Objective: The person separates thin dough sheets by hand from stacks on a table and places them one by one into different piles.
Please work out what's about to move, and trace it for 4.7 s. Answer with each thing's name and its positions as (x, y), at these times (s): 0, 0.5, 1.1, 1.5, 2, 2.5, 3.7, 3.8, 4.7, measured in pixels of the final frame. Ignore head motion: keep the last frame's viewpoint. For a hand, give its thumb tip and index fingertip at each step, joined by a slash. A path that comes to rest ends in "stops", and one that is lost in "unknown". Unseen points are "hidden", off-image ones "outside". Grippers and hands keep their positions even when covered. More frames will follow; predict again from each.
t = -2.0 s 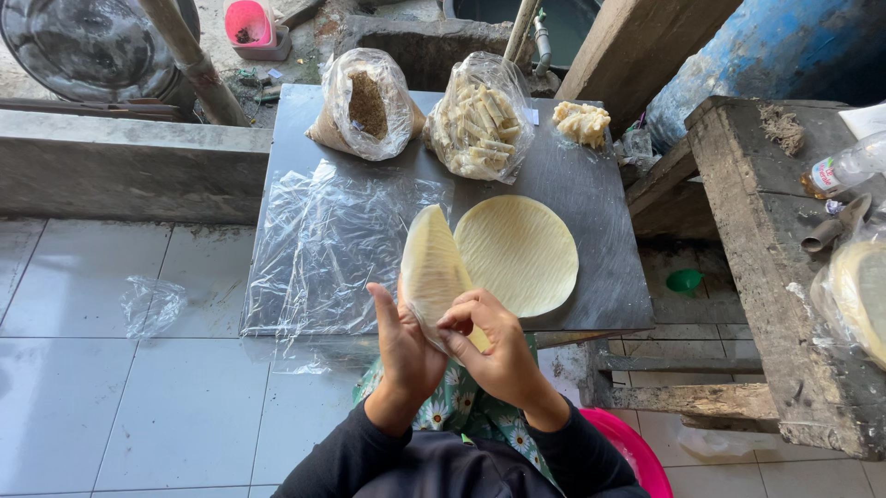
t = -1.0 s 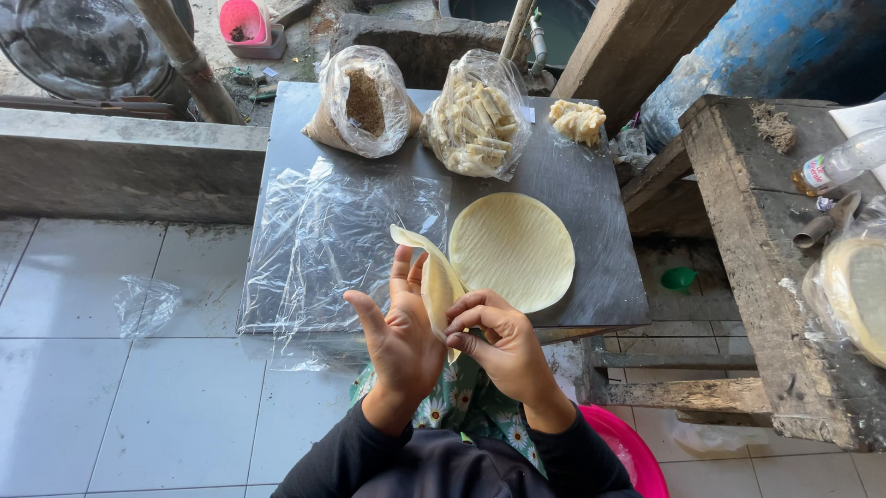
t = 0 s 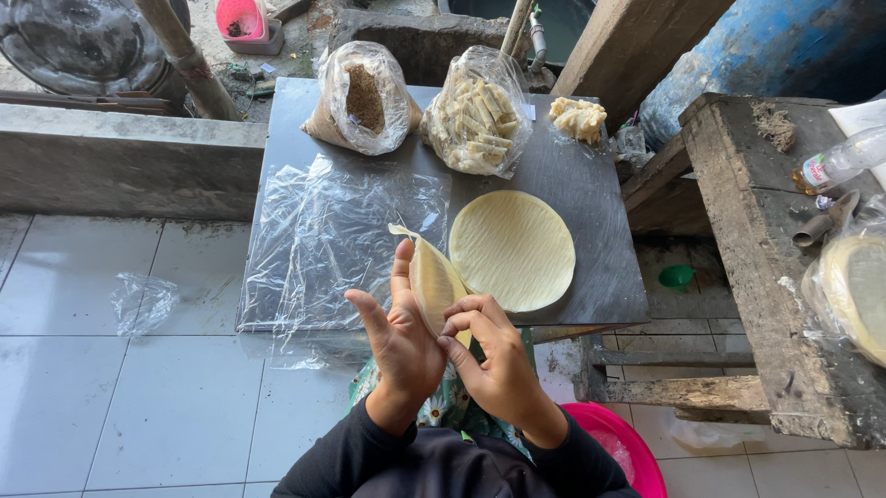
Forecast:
thin round dough sheet: hidden hidden hidden hidden hidden (465, 285) (555, 347) (557, 343) (510, 246)
thin round dough sheet: (436, 286) (447, 278) (411, 288) (404, 288) (431, 291) (495, 290) (705, 433) (723, 441) (730, 442)
left hand: (341, 299)/(407, 245) (474, 320)/(435, 265) (399, 324)/(383, 294) (399, 323)/(378, 292) (447, 328)/(437, 291) (453, 309)/(462, 279) (509, 290)/(532, 301) (517, 288)/(541, 297) (469, 226)/(465, 190)
right hand: (443, 341)/(448, 334) (466, 313)/(464, 312) (414, 320)/(408, 312) (419, 317)/(411, 304) (459, 326)/(460, 311) (532, 296)/(522, 291) (806, 437)/(763, 408) (828, 464)/(794, 433) (804, 428)/(787, 414)

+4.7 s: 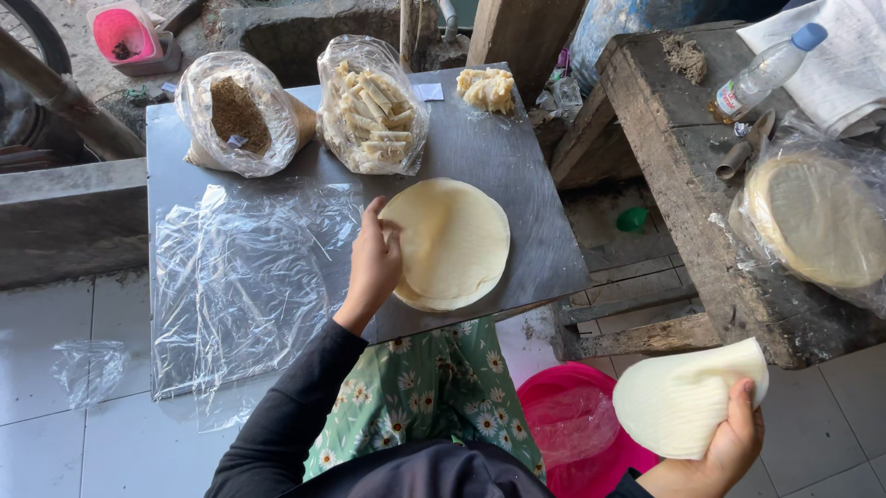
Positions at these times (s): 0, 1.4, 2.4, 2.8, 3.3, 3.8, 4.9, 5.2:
thin round dough sheet: (685, 401) (672, 392) (491, 340) (475, 343) (470, 359) (466, 360) (465, 344) (468, 339)
left hand: (393, 231)/(381, 194) (478, 279)/(493, 249) (496, 364)/(480, 304) (479, 357)/(462, 311) (473, 346)/(465, 304) (473, 344)/(459, 298) (469, 345)/(452, 289) (469, 338)/(449, 287)
right hand: (749, 376)/(736, 362) (727, 377)/(718, 364) (511, 339)/(499, 337) (498, 336)/(484, 334) (486, 347)/(482, 345) stops

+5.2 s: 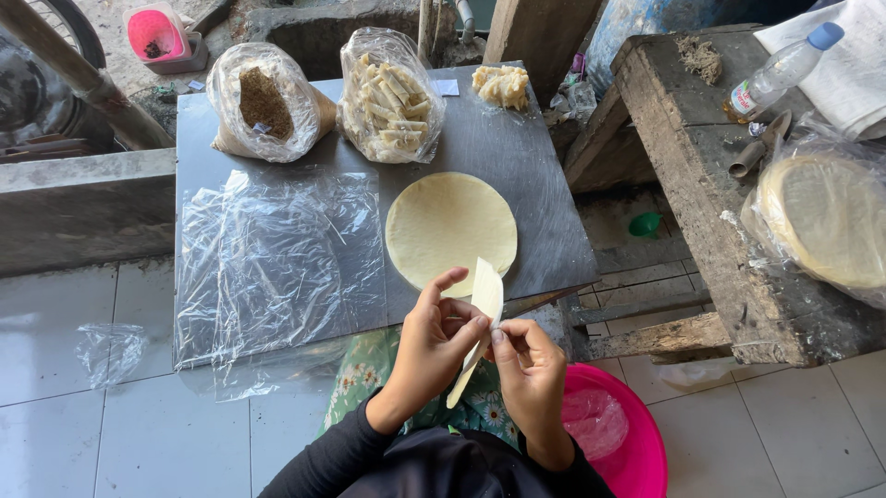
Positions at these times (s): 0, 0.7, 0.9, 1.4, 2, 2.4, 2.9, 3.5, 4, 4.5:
thin round dough sheet: (483, 321) (487, 322) (491, 322) (487, 336) (487, 336) (483, 338) (523, 319) (477, 336) (472, 333) (467, 335)
left hand: (484, 319)/(466, 270) (484, 334)/(467, 276) (491, 343)/(471, 276) (487, 342)/(474, 277) (483, 343)/(474, 281) (482, 339)/(476, 280) (473, 411)/(471, 360) (460, 331)/(431, 280) (476, 344)/(452, 292) (479, 341)/(452, 297)
right hand: (497, 333)/(494, 334) (499, 333)/(493, 335) (499, 335)/(494, 335) (500, 341)/(493, 341) (498, 341)/(491, 341) (495, 342)/(488, 343) (552, 326)/(541, 321) (498, 370)/(488, 354) (492, 348)/(504, 338) (489, 342)/(495, 335)

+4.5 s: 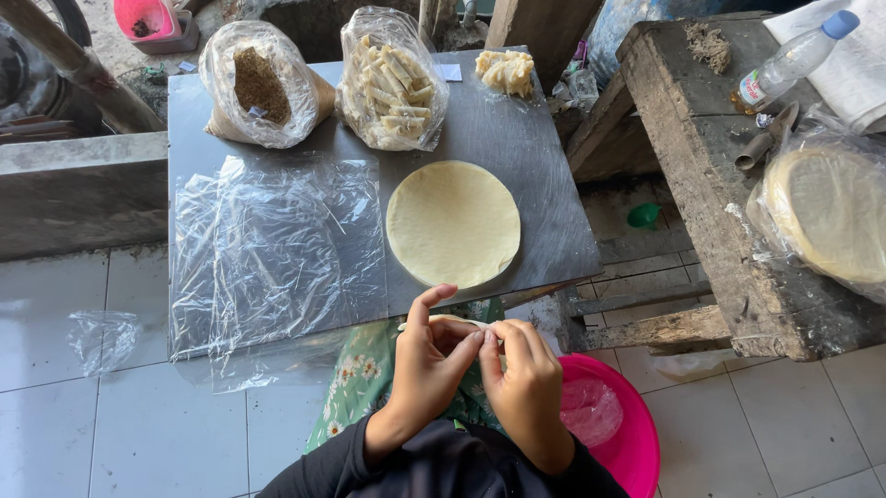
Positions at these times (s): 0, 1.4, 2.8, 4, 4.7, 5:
thin round dough sheet: (468, 326) (493, 346) (484, 324) (491, 328) (499, 353) (524, 318)
left hand: (480, 333)/(453, 289) (491, 346)/(466, 300) (490, 342)/(482, 294) (472, 318)/(465, 284) (502, 331)/(492, 288) (495, 325)/(476, 277)
right hand: (490, 334)/(496, 327) (509, 342)/(501, 342) (498, 337)/(502, 325) (517, 333)/(515, 331) (516, 334)/(517, 332) (529, 329)/(524, 325)

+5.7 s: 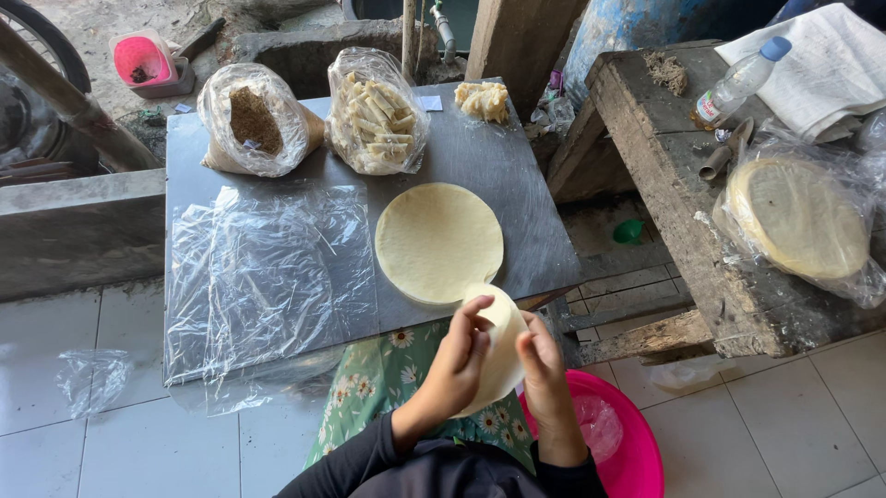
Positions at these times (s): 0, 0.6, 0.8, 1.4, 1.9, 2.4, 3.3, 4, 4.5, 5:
thin round dough sheet: (497, 350) (505, 316) (508, 346) (550, 315) (605, 240) (407, 262) (415, 258) (432, 251) (434, 249) (413, 204)
thin round dough sheet: hidden hidden hidden (433, 319) (155, 353) (182, 368) (221, 351) (269, 334) (332, 316) (360, 319)
left hand: (487, 336)/(490, 300) (467, 312)/(459, 282) (502, 333)/(486, 290) (373, 296)/(360, 273) (133, 356)/(83, 343) (133, 361)/(92, 356) (175, 332)/(136, 320) (233, 314)/(200, 294) (302, 289)/(274, 264) (346, 292)/(295, 261)
right hand: (525, 334)/(507, 321) (548, 328)/(539, 324) (528, 329)/(519, 319) (611, 316)/(604, 317) (595, 253)/(588, 244) (460, 206)/(450, 203) (453, 220)/(449, 210) (460, 214)/(469, 209) (461, 217)/(472, 206) (428, 350)/(437, 264)

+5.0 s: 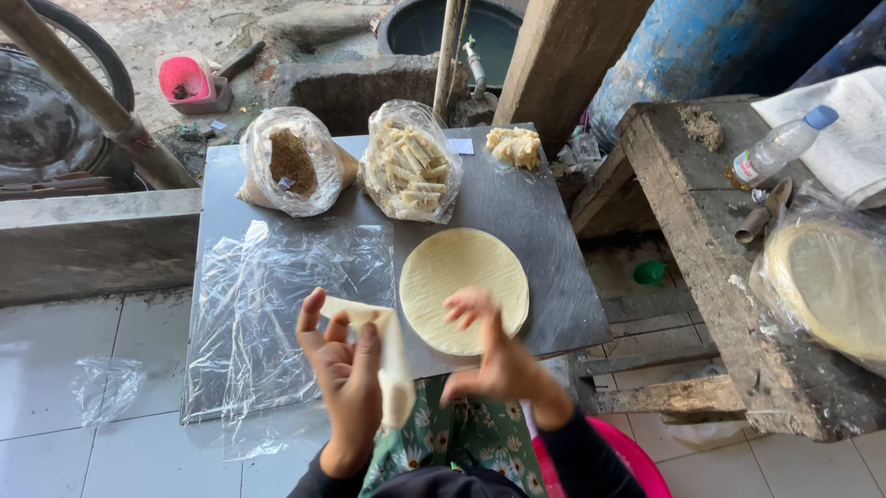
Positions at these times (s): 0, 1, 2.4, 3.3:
thin round dough sheet: (381, 353) (500, 288) (472, 286) (472, 286)
clear plastic bag of pale food sticks: (410, 165) (410, 165) (417, 145) (413, 133)
left hand: (369, 329)/(320, 294) (435, 272)/(444, 256) (375, 135)/(350, 106) (379, 98)/(333, 73)
right hand: (449, 390)/(462, 302) (555, 271)/(550, 260) (469, 135)/(466, 135) (484, 115)/(486, 123)

